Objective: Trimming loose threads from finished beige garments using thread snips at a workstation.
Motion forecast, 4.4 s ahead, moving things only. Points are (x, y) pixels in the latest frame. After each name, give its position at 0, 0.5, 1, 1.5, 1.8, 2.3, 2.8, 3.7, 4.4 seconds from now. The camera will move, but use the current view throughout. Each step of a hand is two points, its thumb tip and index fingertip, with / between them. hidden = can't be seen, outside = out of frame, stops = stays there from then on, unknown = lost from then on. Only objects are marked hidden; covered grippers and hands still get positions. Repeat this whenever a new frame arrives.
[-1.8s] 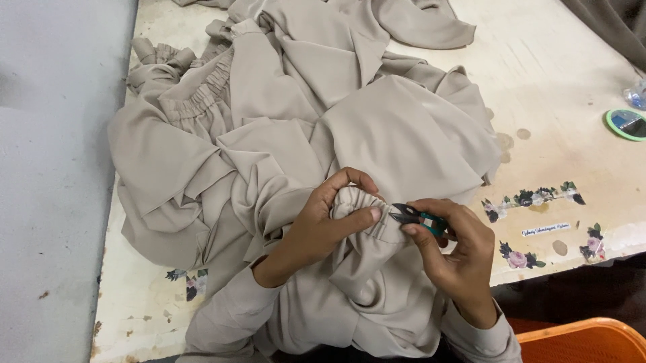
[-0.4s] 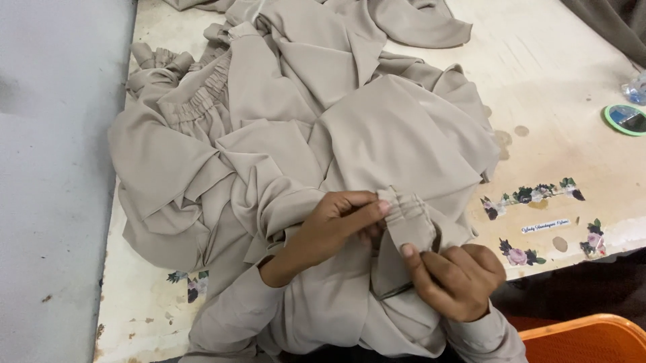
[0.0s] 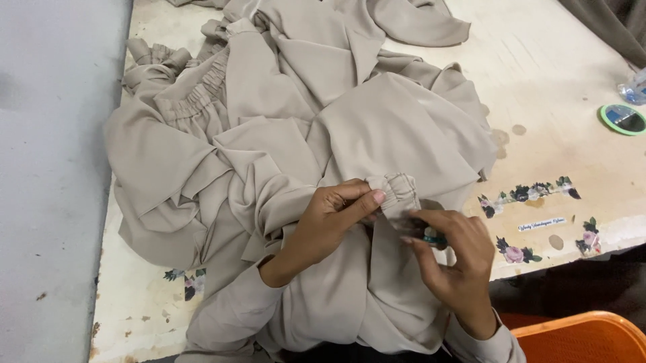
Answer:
black and green thread snips: (424, 234) (406, 224) (408, 222) (408, 219) (408, 218) (477, 217) (505, 225) (559, 236) (408, 212)
beige garment with elastic waistband and label: (371, 240) (371, 242) (371, 240) (374, 238) (376, 238) (387, 241) (381, 236) (370, 231) (373, 235)
left hand: (380, 195)/(388, 212) (383, 197)/(396, 210) (385, 197)/(396, 210) (384, 198)/(393, 209) (387, 198)/(401, 195) (398, 203)/(412, 206) (389, 216)/(389, 190) (381, 213)/(368, 204) (381, 214)/(374, 212)
right hand: (408, 232)/(411, 217) (401, 223)/(407, 210) (398, 221)/(407, 210) (403, 219)/(410, 210) (403, 221)/(411, 210) (450, 210)/(446, 179) (469, 205)/(469, 213) (519, 215)/(513, 234) (404, 209)/(417, 204)

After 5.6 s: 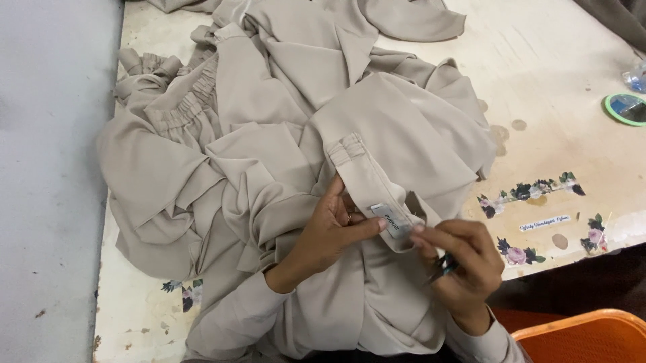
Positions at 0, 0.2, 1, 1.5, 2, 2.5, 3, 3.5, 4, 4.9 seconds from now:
black and green thread snips: (444, 265) (429, 253) (446, 229) (405, 220) (439, 249) (507, 250) (420, 268) (403, 261) (396, 226) (394, 246)
beige garment with elastic waistband and label: (371, 234) (372, 234) (368, 234) (362, 238) (362, 237) (360, 234) (358, 234) (356, 233) (358, 235) (361, 236)
left hand: (386, 223)/(376, 168) (391, 229)/(384, 179) (385, 220)/(381, 174) (380, 219)/(373, 164) (375, 213)/(370, 162) (370, 220)/(360, 166) (366, 221)/(362, 179) (360, 207)/(356, 170) (358, 208)/(350, 172) (361, 212)/(353, 157)
right hand: (411, 243)/(422, 229) (400, 230)/(413, 213) (417, 210)/(429, 199) (402, 217)/(412, 211) (407, 234)/(419, 213) (485, 222)/(475, 234) (392, 244)/(390, 244) (375, 240)/(371, 244) (384, 226)/(391, 214) (411, 241)/(402, 245)

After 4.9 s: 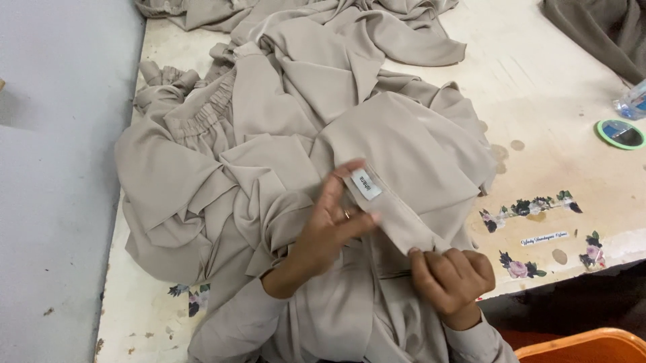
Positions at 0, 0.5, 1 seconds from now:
black and green thread snips: (405, 254) (404, 264) (511, 246)
left hand: (376, 219)/(367, 167) (324, 183)/(309, 137) (349, 212)/(324, 147)
right hand: (421, 249)/(413, 253) (408, 246)/(403, 231) (509, 223)/(488, 222)

